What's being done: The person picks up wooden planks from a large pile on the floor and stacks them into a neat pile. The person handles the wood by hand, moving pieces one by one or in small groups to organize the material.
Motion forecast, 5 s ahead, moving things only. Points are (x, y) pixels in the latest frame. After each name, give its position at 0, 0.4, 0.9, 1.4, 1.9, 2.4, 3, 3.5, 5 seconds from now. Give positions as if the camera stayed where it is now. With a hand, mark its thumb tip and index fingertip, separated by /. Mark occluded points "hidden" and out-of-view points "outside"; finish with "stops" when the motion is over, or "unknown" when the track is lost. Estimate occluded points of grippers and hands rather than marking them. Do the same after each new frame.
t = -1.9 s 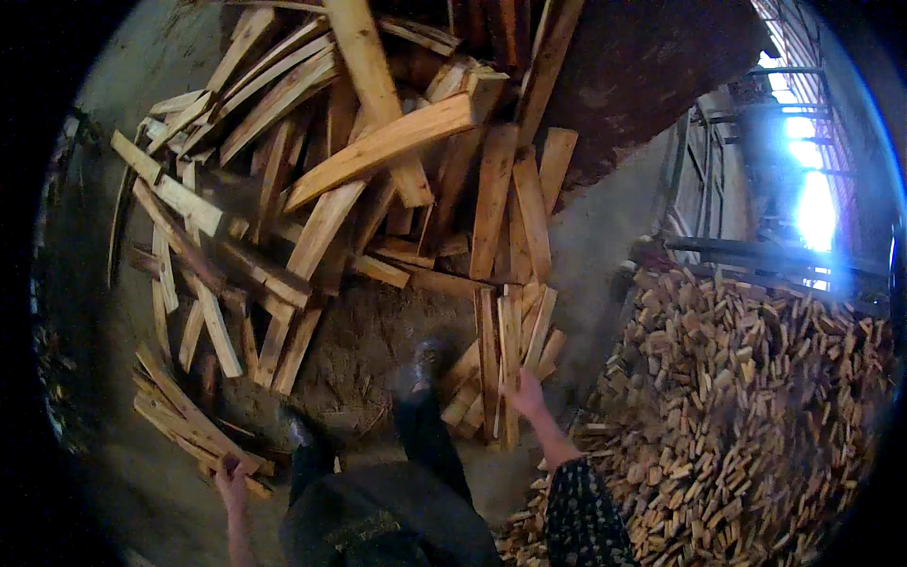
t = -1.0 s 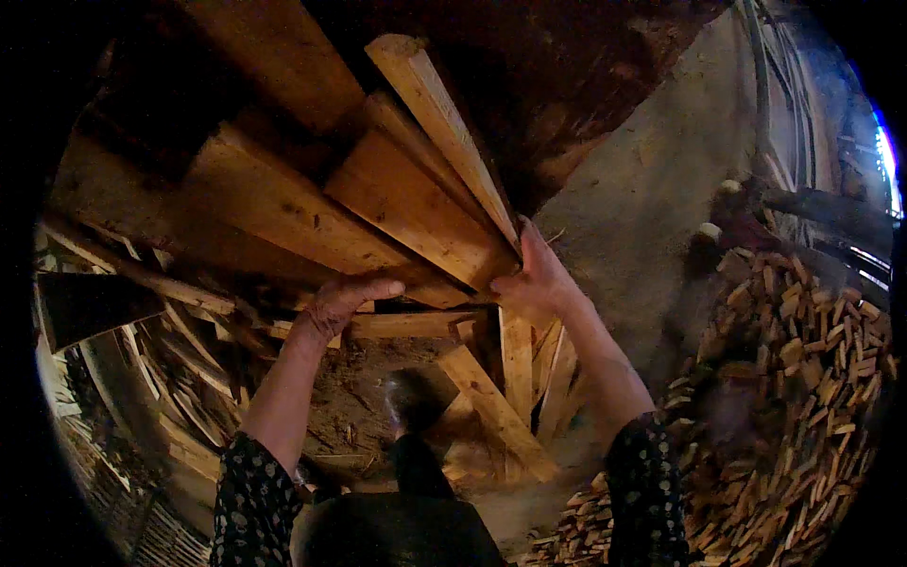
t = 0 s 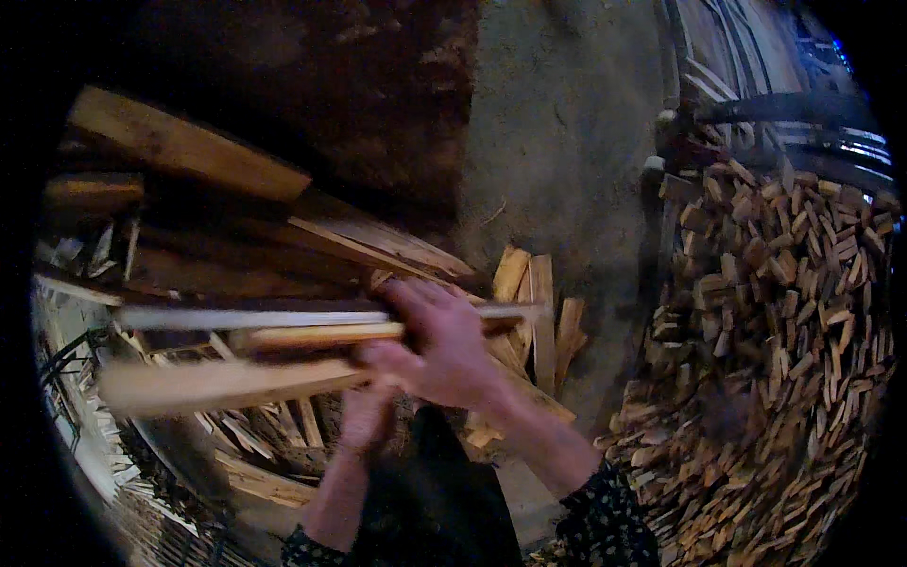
bunch of short wide planks: (319, 344) (510, 309) (510, 309) (510, 309) (510, 309) (510, 309) (510, 309) (510, 309) hidden
pair of bark-edged planks: (383, 248) (383, 248) (336, 251) (348, 341) (495, 383) (476, 357) (449, 341) stops
bunch of brown wooden slabs: hidden hidden hidden hidden (296, 212) (296, 212) (519, 284) (253, 242) (503, 365)
left hand: (397, 370)/(383, 351) (496, 387)/(475, 362) (379, 258)/(368, 253) (402, 373)/(402, 365) (490, 408)/(480, 413) (493, 395)/(481, 377) (281, 321)/(247, 304) (251, 270)/(224, 261) (467, 359)/(474, 359)
right hand: (370, 352)/(386, 287) (557, 358)/(555, 354) (402, 270)/(411, 225) (435, 373)/(449, 337) (531, 399)/(533, 390) (418, 259)/(424, 231) (523, 329)/(521, 319) (302, 282)/(303, 237) (534, 408)/(533, 413)

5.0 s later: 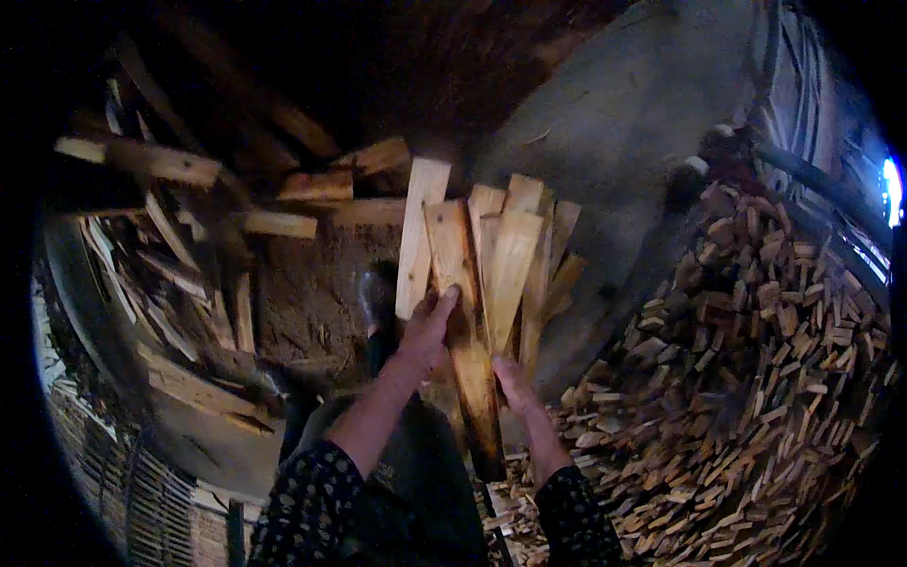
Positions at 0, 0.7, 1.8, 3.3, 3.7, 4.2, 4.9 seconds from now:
bunch of brown wooden slabs: (485, 305) (357, 371) stops
wide tan plank: hidden (491, 236) (589, 234) stops
pair of long golden planks: hidden (176, 106) (234, 271) (314, 421) (256, 388) (221, 334) (221, 334)
bunch of long pale planks: hidden (87, 230) (87, 230) (87, 230) (87, 230) (87, 230) (120, 170)
left hand: (451, 289)/(453, 289) (476, 445)/(483, 396) (199, 362)/(223, 320) (332, 460)/(330, 429) (260, 441)/(244, 421) (239, 332)/(225, 322) (208, 178)/(212, 173)
right hand: (498, 358)/(492, 362) (422, 406)/(424, 368) (226, 365)/(236, 307) (370, 534)/(357, 472) (290, 493)/(280, 446) (287, 211)/(285, 180) (214, 130)/(229, 113)

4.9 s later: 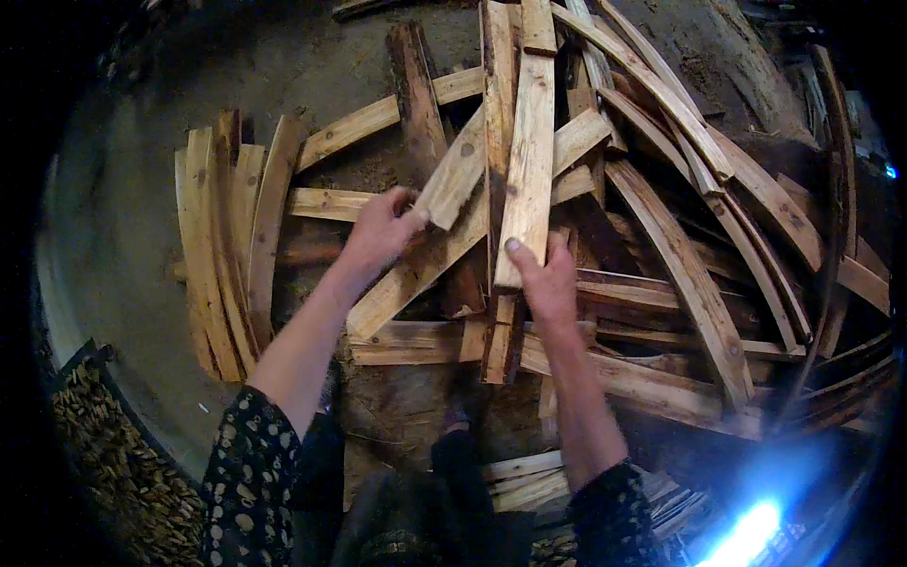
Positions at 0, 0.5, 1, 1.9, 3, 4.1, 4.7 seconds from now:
bunch of long pale planks: (513, 170) (484, 220) (434, 233) (200, 265) (239, 264) stops
dark bark-covered slab: (425, 135) (425, 135) (425, 135) (425, 135) outside hidden hidden
long pale plank: (638, 380) (638, 380) (638, 380) (638, 380) (638, 380) (582, 536) (574, 530)
broad pale slab: hidden hidden hidden hidden (694, 410) (694, 410) (679, 438)
wide rough brown plank: hidden hidden hidden hidden hidden (662, 357) (630, 371)
left hand: (424, 218)/(423, 208) (431, 285)/(433, 269) (416, 342)/(397, 290) (230, 357)/(190, 309) (376, 414)/(378, 387) (591, 402)/(600, 370) (567, 424)/(567, 412)
right hand: (514, 242)/(526, 237) (497, 318)/(502, 301) (396, 358)/(425, 321) (225, 413)/(223, 375) outside (555, 547)/(556, 542) (615, 447)/(610, 444)

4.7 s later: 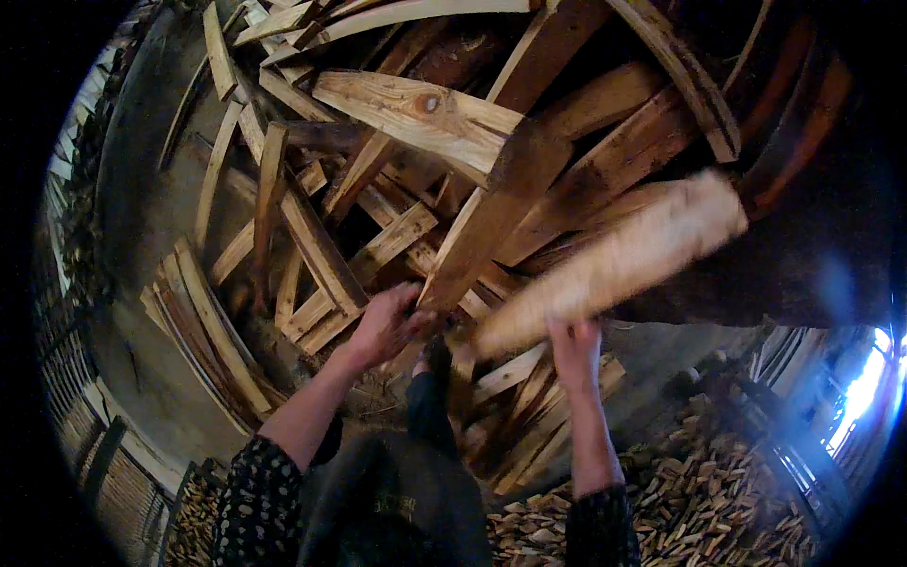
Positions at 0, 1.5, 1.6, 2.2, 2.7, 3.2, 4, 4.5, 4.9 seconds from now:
broad pale slab: (609, 266) (533, 411) (533, 411) hidden hidden hidden hidden hidden hidden
wide rough brown plank: (489, 220) (330, 353) (323, 347) (312, 361) (299, 364) (284, 372) (285, 369) (290, 354) (293, 345)
reddish tan plank: (602, 173) (602, 173) (602, 173) (570, 381) (519, 350) stops
narrow tan plank: hidden (618, 214) (618, 214) (618, 214) (606, 221) (613, 404) (513, 390) stops
thin pale slat: hidden (816, 111) (816, 111) (816, 111) (816, 111) (816, 111) (816, 111) (816, 111) (569, 289)
left hand: (432, 316)/(432, 302) (356, 407)/(355, 389) (354, 403)/(352, 386) (360, 408)/(359, 398) (338, 409)/(336, 404) (328, 412)/(328, 413) (322, 412)/(322, 404) (343, 401)/(343, 395) (339, 389)/(340, 386)
right hand: (551, 316)/(552, 313) (562, 339)/(588, 318) (549, 261)/(566, 244) (544, 445)/(547, 434) (608, 231)/(615, 221) (622, 424)/(631, 410) (607, 236)/(635, 222) (554, 282)/(568, 269) (563, 297)/(578, 289)

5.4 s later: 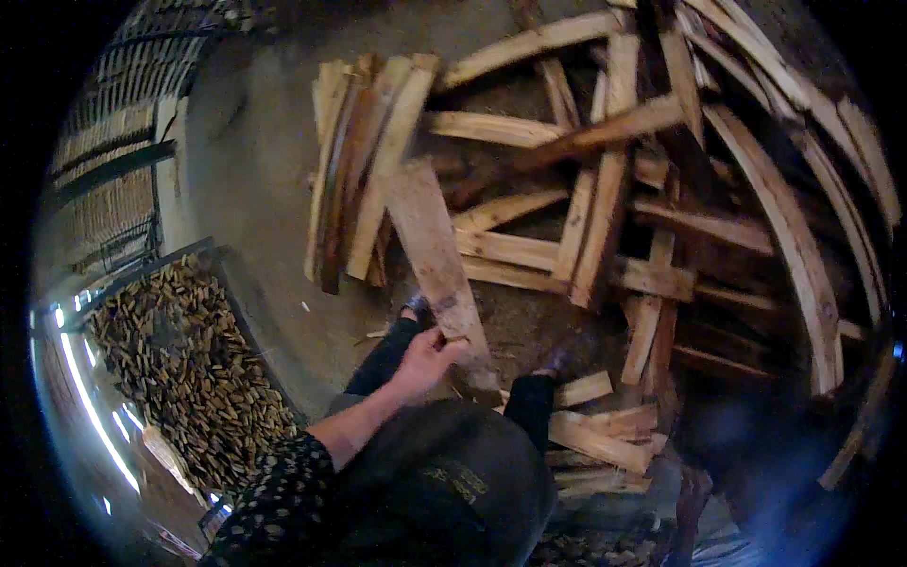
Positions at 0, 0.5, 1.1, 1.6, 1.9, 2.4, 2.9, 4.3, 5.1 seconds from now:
wide rough brown plank: (439, 269) (260, 161) (309, 189) (309, 189) (309, 189) (309, 189) (309, 189) hidden hidden
thin pale slat: (595, 349) (277, 157) (408, 228) (408, 228) (408, 228) (408, 228) (408, 228) hidden hidden
pair of long knotty planks: hidden (845, 228) (831, 219) (795, 252) (704, 252) (434, 227) (389, 200) hidden hidden
long bark-edged plank: (872, 382) (872, 382) (872, 382) (872, 382) (815, 200) (624, 422) (607, 481) hidden hidden
thick bark-edged plank: (607, 177) (607, 177) (607, 177) (607, 177) (607, 177) (607, 177) (607, 177) (275, 198) (314, 139)
narrow brown slab: (567, 149) (567, 149) (567, 149) (567, 149) (567, 149) (567, 149) (567, 149) (394, 194) (387, 183)
long brown slab: hidden hidden hidden hidden hidden (781, 172) (781, 172) hidden (390, 198)
left hand: (464, 345)/(468, 333) (313, 255)/(317, 247) (560, 320)/(567, 305) (759, 299)/(771, 313) (679, 313)/(688, 322) (417, 331)/(409, 316) (450, 277)/(438, 250) (286, 296)/(290, 288) (368, 345)/(374, 326)
right hand: (697, 447)/(709, 435) (332, 198)/(348, 178) (818, 388)/(869, 349) (761, 394)/(785, 370) (751, 345)/(763, 329) (582, 520)/(595, 511) (613, 402)/(630, 392) (356, 307)/(368, 292) (407, 257)/(443, 240)

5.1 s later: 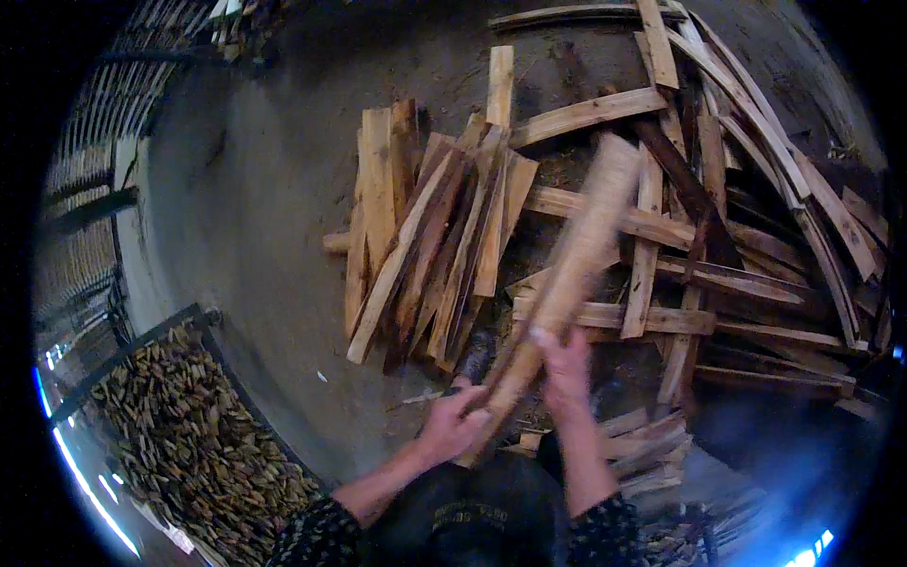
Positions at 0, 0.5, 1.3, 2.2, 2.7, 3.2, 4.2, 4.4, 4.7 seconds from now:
narrow pale board: (496, 163) (488, 158) (457, 163) (444, 196) (462, 212) (421, 86) stops
long brown slab: (556, 291) (653, 479) (640, 464) stops
pair of flat knotty planks: (609, 319) (609, 319) (609, 319) (609, 319) (609, 319) (609, 319) (544, 451) (496, 456) (483, 394)
left hand: (485, 413)/(485, 393) (493, 291)/(487, 275) (407, 391)/(410, 379) (472, 312)/(447, 276) (459, 301)/(448, 280) (570, 287)/(571, 253) (500, 491)/(496, 477) (485, 518)/(468, 476) (444, 504)/(436, 455)
right hand: (536, 333)/(552, 310) (641, 502)/(649, 494) (583, 391)/(590, 382) (566, 359)/(565, 354) (539, 395)/(537, 388) (606, 342)/(607, 338) (525, 494)/(509, 481) (492, 495)/(475, 484) (459, 457)/(453, 443)

